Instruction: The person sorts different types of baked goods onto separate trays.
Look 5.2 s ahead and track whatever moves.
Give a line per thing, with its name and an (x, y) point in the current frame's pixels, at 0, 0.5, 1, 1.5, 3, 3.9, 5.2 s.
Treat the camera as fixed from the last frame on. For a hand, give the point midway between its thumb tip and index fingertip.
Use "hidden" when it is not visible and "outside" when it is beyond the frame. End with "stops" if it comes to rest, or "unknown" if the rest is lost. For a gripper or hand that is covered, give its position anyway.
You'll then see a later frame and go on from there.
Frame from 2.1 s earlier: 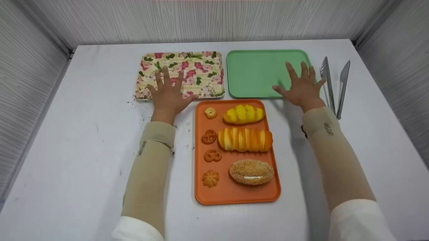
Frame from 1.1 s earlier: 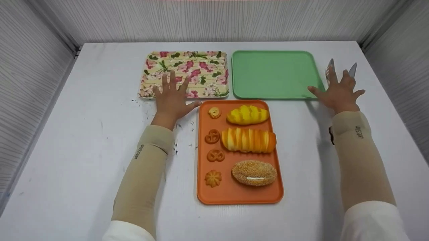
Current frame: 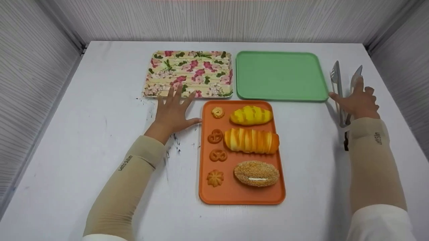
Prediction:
metal serving tongs: (343, 92) (343, 92) (343, 92) (343, 91) hidden (328, 80) (282, 117)

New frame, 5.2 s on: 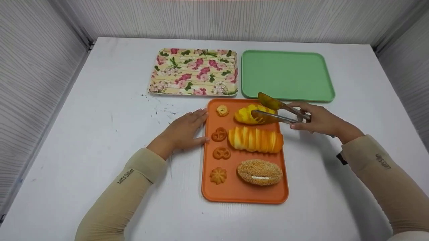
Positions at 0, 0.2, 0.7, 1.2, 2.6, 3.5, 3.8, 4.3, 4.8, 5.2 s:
metal serving tongs: (288, 114) (287, 117) (287, 117) (289, 103) (322, 76) (328, 84) (327, 86) (335, 87) (327, 89) (310, 105)
small yellow bread roll: (255, 114) (255, 114) (255, 115) (258, 97) (305, 59) (312, 70) stops
right hand: (285, 114) (284, 116) (284, 116) (287, 102) (319, 73) (325, 79) (325, 81) (332, 81) (325, 86) (306, 99)

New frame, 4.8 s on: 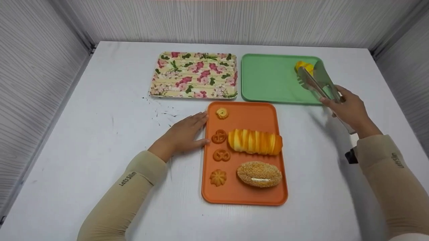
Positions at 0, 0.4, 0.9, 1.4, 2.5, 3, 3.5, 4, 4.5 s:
metal serving tongs: (326, 92) (309, 107) (300, 121) (295, 136) (292, 140) (294, 129) (307, 108) (317, 94) (324, 90)
long orange striped bread: (255, 142) (255, 142) (255, 142) (255, 142) (255, 143) (257, 129) (272, 102) (285, 85) (296, 82)
right hand: (324, 89) (304, 102) (296, 120) (291, 135) (289, 140) (294, 129) (306, 109) (313, 95) (323, 90)

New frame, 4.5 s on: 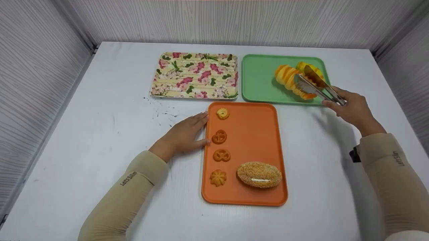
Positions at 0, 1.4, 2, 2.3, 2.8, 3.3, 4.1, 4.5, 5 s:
metal serving tongs: (325, 90) (332, 94) (330, 96) (318, 109) (303, 128) (296, 148) (294, 170) (293, 175) (291, 169)
right hand: (323, 91) (328, 91) (325, 92) (315, 104) (302, 128) (297, 147) (295, 168) (293, 173) (293, 167)

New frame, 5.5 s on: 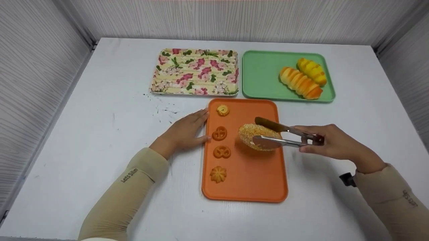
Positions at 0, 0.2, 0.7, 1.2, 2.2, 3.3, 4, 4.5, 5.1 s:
metal serving tongs: (292, 137) (292, 124) (287, 100) (284, 87) (286, 85) (267, 92) (249, 108) (246, 109) (243, 110)
oval sesame bun: (260, 137) (261, 122) (260, 96) (265, 82) (269, 80) stops
right hand: (292, 138) (292, 125) (285, 102) (282, 88) (284, 84) (264, 93) (247, 106) (242, 107) (239, 108)

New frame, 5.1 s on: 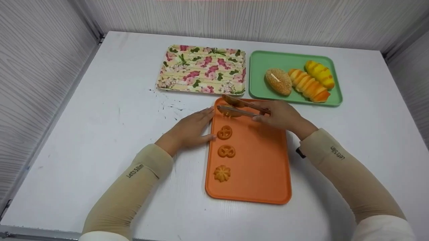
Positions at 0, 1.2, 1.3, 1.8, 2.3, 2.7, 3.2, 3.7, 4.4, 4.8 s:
metal serving tongs: (250, 110) (252, 86) (251, 86) (252, 88) (254, 85) (253, 86) (251, 101) (250, 115) (250, 125) (250, 128)
small round pale cookie: (229, 109) hidden hidden (234, 85) stops
right hand: (246, 107) (249, 86) (249, 85) (249, 86) (251, 85) (251, 86) (251, 100) (249, 112) (248, 123) (248, 126)

